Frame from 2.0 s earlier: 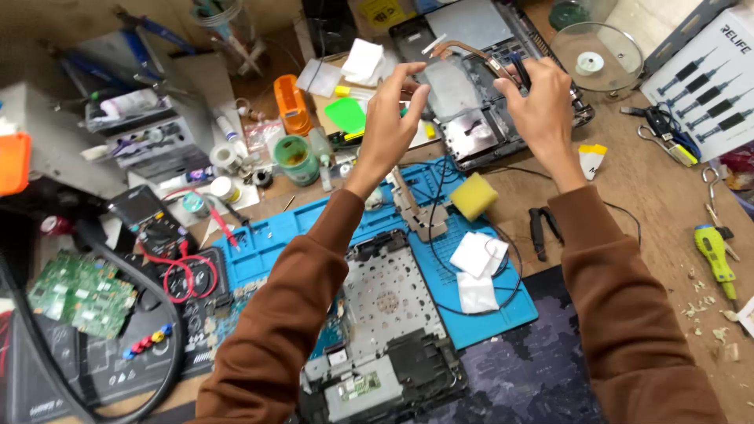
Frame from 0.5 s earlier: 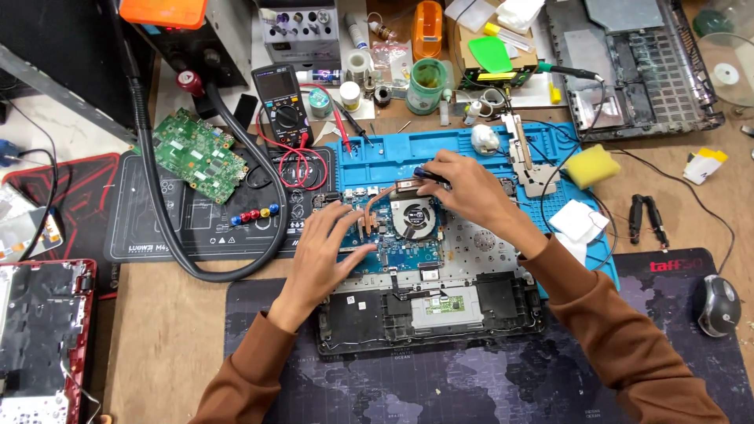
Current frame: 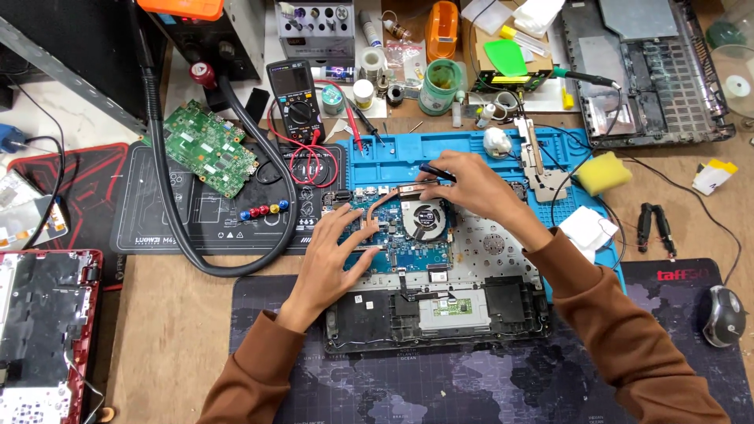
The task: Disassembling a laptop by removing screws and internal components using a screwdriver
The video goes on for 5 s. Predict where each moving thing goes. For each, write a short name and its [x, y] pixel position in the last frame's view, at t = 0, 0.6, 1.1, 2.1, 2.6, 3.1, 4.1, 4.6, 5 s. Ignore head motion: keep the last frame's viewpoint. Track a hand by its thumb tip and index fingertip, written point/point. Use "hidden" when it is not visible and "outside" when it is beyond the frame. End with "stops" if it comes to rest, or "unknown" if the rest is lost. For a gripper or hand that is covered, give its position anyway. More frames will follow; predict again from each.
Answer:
dark blue precision screwdriver: [437, 173] [442, 176] [492, 116] [503, 134] [514, 130] [512, 130] [526, 125] [525, 126] [537, 122]
left hand: [377, 249]/[377, 229] [376, 248]/[379, 231] [378, 242]/[379, 226] [433, 164]/[441, 165] [429, 169]/[436, 167] [430, 168]/[436, 168] [443, 167]/[437, 166] [445, 164]/[443, 163] [439, 163]/[443, 163]
right hand: [422, 196]/[423, 183] [429, 187]/[427, 182] [489, 126]/[474, 122] [495, 129]/[502, 121] [509, 122]/[515, 115] [508, 122]/[514, 115] [527, 114]/[531, 110] [525, 115]/[530, 110] [545, 108]/[549, 103]

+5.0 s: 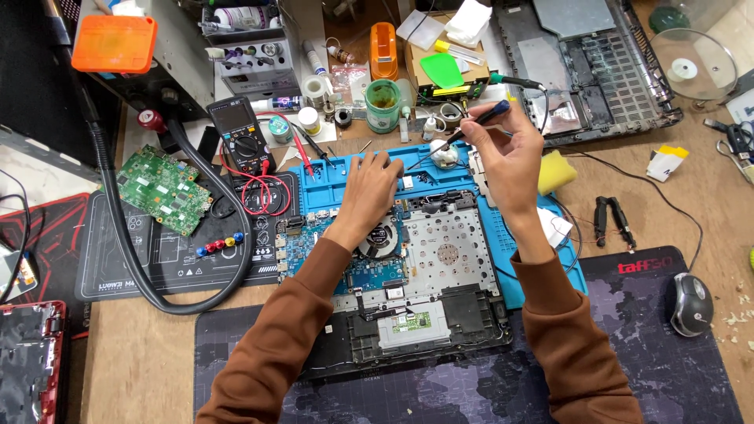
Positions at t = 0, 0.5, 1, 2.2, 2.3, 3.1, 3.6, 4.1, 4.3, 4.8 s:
dark blue precision screwdriver: [461, 133] [424, 163] [387, 166] [377, 165] [377, 166] [390, 193] [380, 220] [364, 233] [363, 238] [353, 234]
left hand: [394, 177]/[397, 177] [355, 201]/[354, 200] [323, 207]/[321, 202] [329, 212]/[329, 207] [329, 213]/[329, 206] [358, 266]/[359, 249] [353, 258]/[363, 244] [341, 260]/[362, 244] stops
right hand: [465, 119]/[469, 113] [429, 150]/[433, 140] [397, 158]/[398, 146] [385, 156]/[395, 139] [385, 157]/[396, 137] [396, 196]/[423, 162] [386, 225]/[398, 197] [368, 238]/[371, 214] [364, 246]/[370, 229] [354, 237]/[355, 225]

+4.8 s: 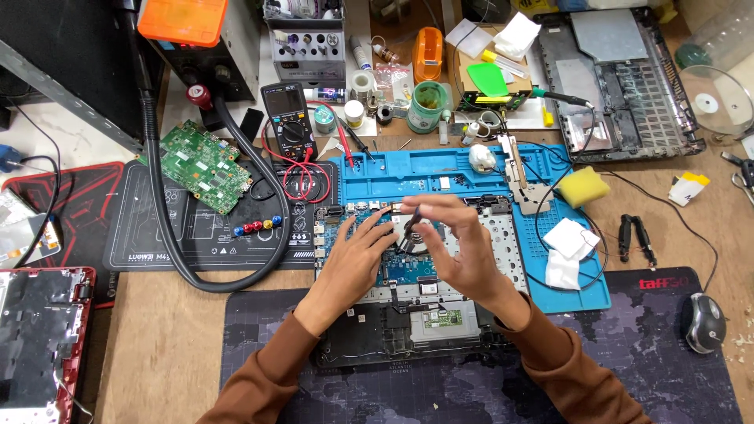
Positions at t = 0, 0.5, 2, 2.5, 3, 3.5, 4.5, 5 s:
dark blue precision screwdriver: [413, 223] [420, 225] [513, 153] [542, 143] [545, 144] [549, 145] [465, 187] [430, 201]
left hand: [377, 251]/[398, 237] [377, 251]/[398, 239] [423, 200]/[427, 197] [425, 187]/[430, 185] [423, 182]/[428, 181] [425, 183]/[428, 178] [364, 200]/[370, 220] [343, 218]/[349, 231]
right hand: [412, 226]/[419, 213] [417, 233]/[432, 218] [521, 146]/[567, 117] [546, 138]/[598, 111] [549, 138]/[602, 108] [549, 140]/[603, 109] [473, 185]/[534, 160] [441, 203]/[503, 183]

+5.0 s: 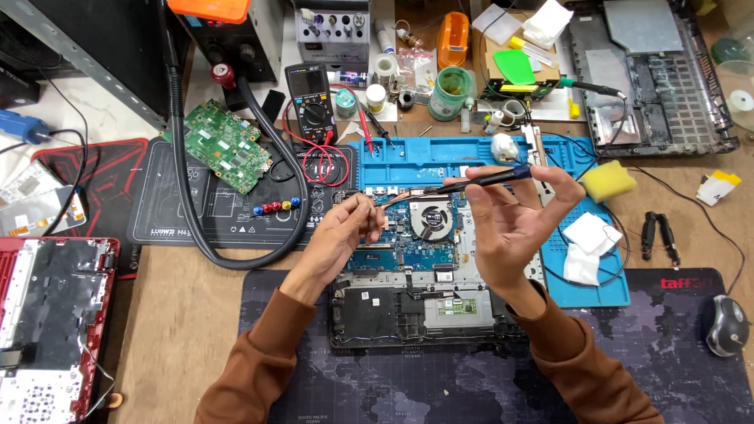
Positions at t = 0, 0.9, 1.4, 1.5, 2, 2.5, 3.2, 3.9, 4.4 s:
dark blue precision screwdriver: [459, 185] [437, 185] [416, 190] [409, 195] [398, 208] [387, 214] [386, 215] [376, 215] [375, 215]
left hand: [366, 202]/[371, 216] [356, 198]/[363, 211] [349, 200]/[357, 195] [360, 212]/[364, 206] [364, 228]/[379, 224] [356, 229]/[376, 225] stops
right hand: [470, 188]/[537, 169] [448, 186]/[505, 167] [421, 192]/[453, 165] [412, 202]/[435, 174] [399, 218]/[410, 196] [387, 227]/[395, 207] [383, 222]/[396, 206] [380, 226]/[386, 212] [382, 220]/[382, 211]

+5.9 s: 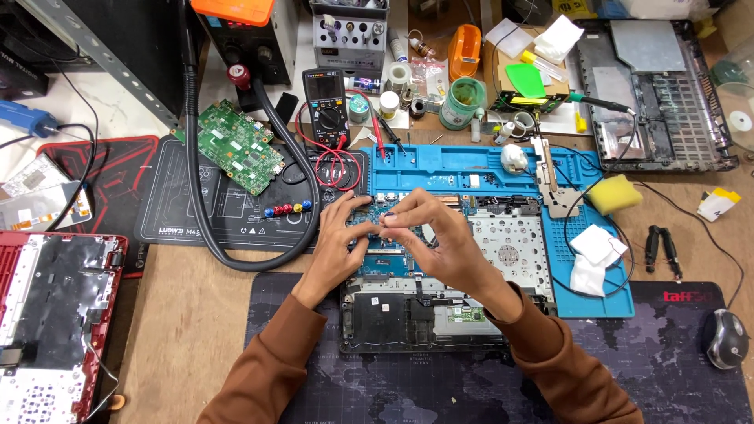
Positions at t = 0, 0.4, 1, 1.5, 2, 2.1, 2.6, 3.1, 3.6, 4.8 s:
dark blue precision screwdriver: [384, 220] [392, 217] [541, 146] [574, 140] [577, 139] [579, 139] [579, 139] [557, 141] [550, 139] [537, 142]
left hand: [363, 236]/[384, 234] [364, 236]/[385, 234] [428, 193]/[429, 191] [453, 181]/[453, 180] [455, 179]/[457, 182] [456, 179]/[458, 182] [459, 174]/[458, 177] [464, 178]/[455, 180] [458, 172]/[452, 179] [436, 178]/[436, 176]
right hand: [387, 234]/[386, 223] [398, 230]/[402, 205] [540, 141]/[555, 124] [576, 134]/[589, 115] [578, 135]/[589, 116] [579, 136]/[592, 115] [581, 134]/[593, 114] [556, 139]/[567, 119] stops

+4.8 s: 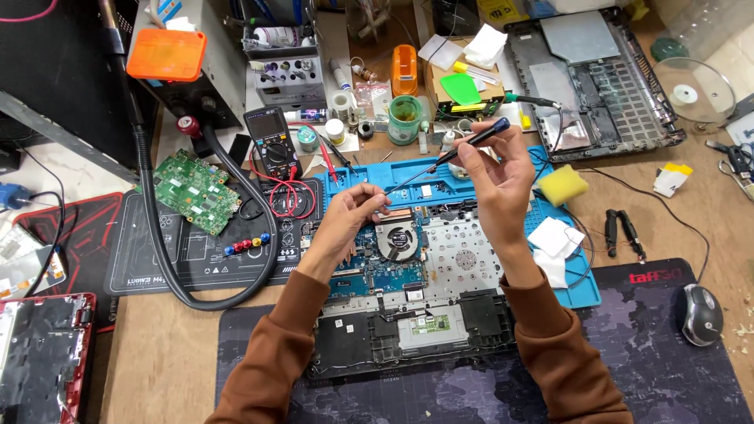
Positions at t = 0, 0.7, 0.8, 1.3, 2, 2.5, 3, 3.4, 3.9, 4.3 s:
dark blue precision screwdriver: [454, 153] [424, 169] [410, 175] [349, 196] [327, 195] [328, 197] [331, 198] [320, 199] [329, 196] [323, 192]
left hand: [383, 197]/[384, 195] [365, 211]/[360, 193] [361, 213]/[358, 193] [350, 222]/[356, 209] [334, 221]/[337, 216] [328, 224]/[336, 216] [323, 220]/[337, 217] [333, 225]/[341, 211] [347, 220]/[344, 205] [350, 218]/[348, 203]
right hand: [466, 145]/[474, 129] [430, 163]/[457, 131] [414, 173]/[449, 134] [350, 202]/[353, 170] [332, 206]/[327, 177] [327, 206]/[328, 178] [329, 211]/[331, 183] [317, 210]/[315, 192] [325, 203]/[329, 186] [322, 201]/[317, 186]

